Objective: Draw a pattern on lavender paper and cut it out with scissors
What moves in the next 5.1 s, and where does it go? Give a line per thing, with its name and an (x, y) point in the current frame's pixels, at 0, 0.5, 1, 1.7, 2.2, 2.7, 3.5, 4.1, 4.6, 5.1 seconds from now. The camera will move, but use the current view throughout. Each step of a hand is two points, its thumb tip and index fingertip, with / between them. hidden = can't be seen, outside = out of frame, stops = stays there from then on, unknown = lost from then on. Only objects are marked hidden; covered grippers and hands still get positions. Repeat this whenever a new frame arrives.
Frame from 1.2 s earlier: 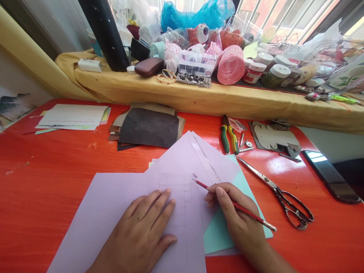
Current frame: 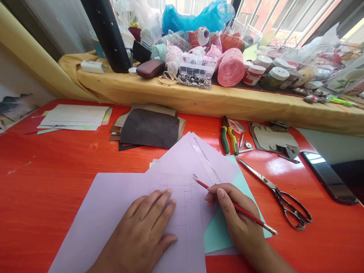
red pencil: (235, 206) (227, 204) (226, 203) (226, 203) (225, 203) (226, 204) (229, 206) (229, 207) stops
right hand: (217, 187)/(207, 195) (209, 188)/(202, 196) (210, 187)/(202, 195) (209, 188)/(201, 196) (209, 188)/(201, 197) (209, 187)/(202, 197) (211, 189)/(204, 200) (212, 189)/(205, 201) (210, 191)/(203, 201) (211, 192)/(203, 201)

